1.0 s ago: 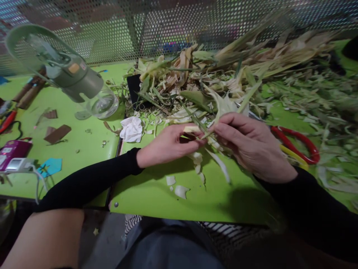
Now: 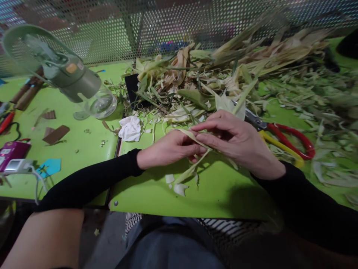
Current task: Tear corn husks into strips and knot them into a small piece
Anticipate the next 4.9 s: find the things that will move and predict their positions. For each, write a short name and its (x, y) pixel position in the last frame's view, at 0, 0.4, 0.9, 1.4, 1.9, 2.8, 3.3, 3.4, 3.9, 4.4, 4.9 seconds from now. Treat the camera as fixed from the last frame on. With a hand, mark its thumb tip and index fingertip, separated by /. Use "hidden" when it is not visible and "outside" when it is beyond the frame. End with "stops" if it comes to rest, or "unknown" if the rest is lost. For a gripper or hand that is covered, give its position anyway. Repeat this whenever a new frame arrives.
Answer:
knotted corn husk strips: (207, 147) (209, 148) (205, 130) (211, 143) (203, 125) (194, 119) (188, 127) (190, 124) (200, 124) (200, 126) (193, 127)
left hand: (221, 152)/(205, 153) (219, 158)/(209, 155) (214, 135)/(205, 135) (218, 145)/(210, 152) (208, 126)/(203, 127) (197, 121)/(194, 121) (193, 120)/(186, 118) (197, 126)/(189, 120) (203, 133)/(200, 122) (203, 132)/(200, 127) (199, 127)/(189, 122)
right hand: (194, 132)/(191, 131) (196, 133)/(196, 134) (220, 109)/(223, 113) (215, 112)/(223, 121) (217, 108)/(222, 108) (208, 115)/(203, 117) (190, 141)/(181, 140) (193, 139)/(185, 139) (205, 119)/(203, 124) (201, 120)/(202, 125) (194, 134)/(194, 138)

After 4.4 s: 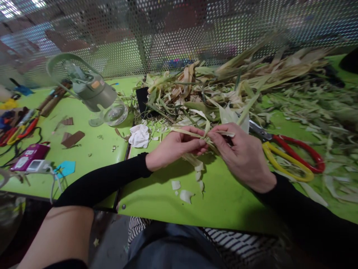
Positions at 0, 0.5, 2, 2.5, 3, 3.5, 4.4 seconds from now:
left hand: (208, 142)/(205, 137) (204, 137)/(195, 132) (199, 138)/(202, 141) (207, 144)/(204, 148) (208, 135)/(206, 136) (206, 137)/(207, 136) (213, 133)/(200, 141)
right hand: (206, 131)/(206, 135) (199, 143)/(199, 148) (210, 143)/(199, 142) (202, 140)/(208, 140) (200, 140)/(206, 138) (202, 139)/(207, 136) (200, 141)/(202, 142)

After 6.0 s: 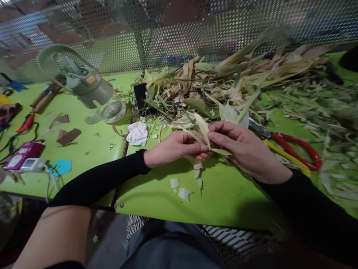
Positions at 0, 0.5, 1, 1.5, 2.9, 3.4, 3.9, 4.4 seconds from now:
knotted corn husk strips: (208, 142) (207, 139) (205, 138) (199, 138) (203, 139) (203, 142) (205, 141) (208, 143)
left hand: (220, 151)/(209, 150) (220, 144)/(208, 145) (218, 146)/(204, 145) (212, 149)/(203, 150) (216, 148)/(206, 148) (215, 148)/(208, 147) (220, 151)/(208, 149) (209, 141)/(204, 148)
right hand: (203, 134)/(206, 135) (203, 133)/(209, 123) (205, 131)/(206, 123) (201, 137)/(196, 132) (204, 138)/(202, 145) (202, 141)/(201, 143) (207, 140)/(209, 142) (209, 132)/(212, 135)

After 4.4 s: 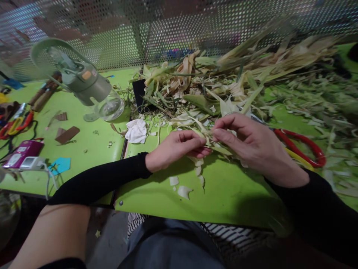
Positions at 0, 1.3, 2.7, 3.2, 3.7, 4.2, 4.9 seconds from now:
knotted corn husk strips: (208, 140) (206, 138) (207, 133) (206, 134) (206, 132) (203, 133) (206, 133)
left hand: (209, 138)/(205, 145) (205, 142)/(206, 144) (207, 134)/(201, 131) (211, 135)/(199, 136) (216, 137)/(203, 137) (215, 140)/(203, 138) (222, 144)/(204, 140)
right hand: (210, 129)/(212, 132) (207, 139)/(212, 136) (207, 137)/(205, 136) (205, 135)/(207, 137) (205, 130)/(210, 136) (203, 133)/(203, 133) (204, 131)/(212, 130)

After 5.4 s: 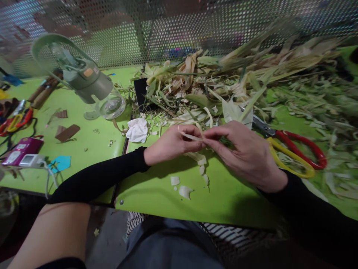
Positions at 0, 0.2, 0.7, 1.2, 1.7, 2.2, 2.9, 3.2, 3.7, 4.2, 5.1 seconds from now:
knotted corn husk strips: (202, 136) (206, 134) (211, 138) (208, 145) (206, 148) (207, 147) (211, 149) (208, 126) (205, 123) (212, 123) (210, 132)
left hand: (217, 150)/(203, 144) (223, 144)/(210, 143) (219, 145)/(210, 144) (222, 149)/(211, 145) (209, 154)/(209, 151) (209, 154)/(211, 149) (214, 154)/(216, 154) (208, 129)/(204, 127) (205, 128)/(202, 122) (206, 128)/(213, 125) (211, 134)/(214, 135)
right hand: (203, 138)/(199, 139) (208, 132)/(205, 129) (207, 130)/(208, 133) (210, 142)/(213, 151) (206, 145)/(209, 147) (211, 141)/(206, 144) (212, 148)/(205, 151) (212, 135)/(218, 142) (196, 132)/(200, 142) (198, 129)/(205, 138) (211, 128)/(211, 132)

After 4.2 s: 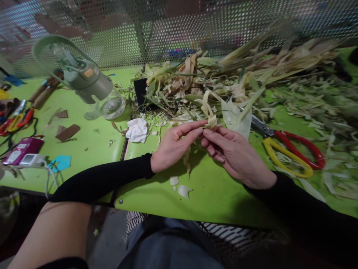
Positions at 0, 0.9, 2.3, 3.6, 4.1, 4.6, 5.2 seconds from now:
knotted corn husk strips: (210, 123) (208, 132) (204, 125) (203, 134) (200, 133) (209, 143) (214, 159)
left hand: (205, 128)/(211, 125) (209, 134)/(212, 134) (205, 124)/(204, 128) (223, 143)/(203, 137) (213, 139)/(200, 135) (219, 153)/(206, 148) (226, 170)/(205, 167)
right hand: (196, 129)/(204, 138) (210, 128)/(209, 132) (188, 151)/(202, 155) (206, 130)/(214, 148) (212, 123)/(218, 133) (205, 128)/(210, 133) (202, 130)/(208, 134)

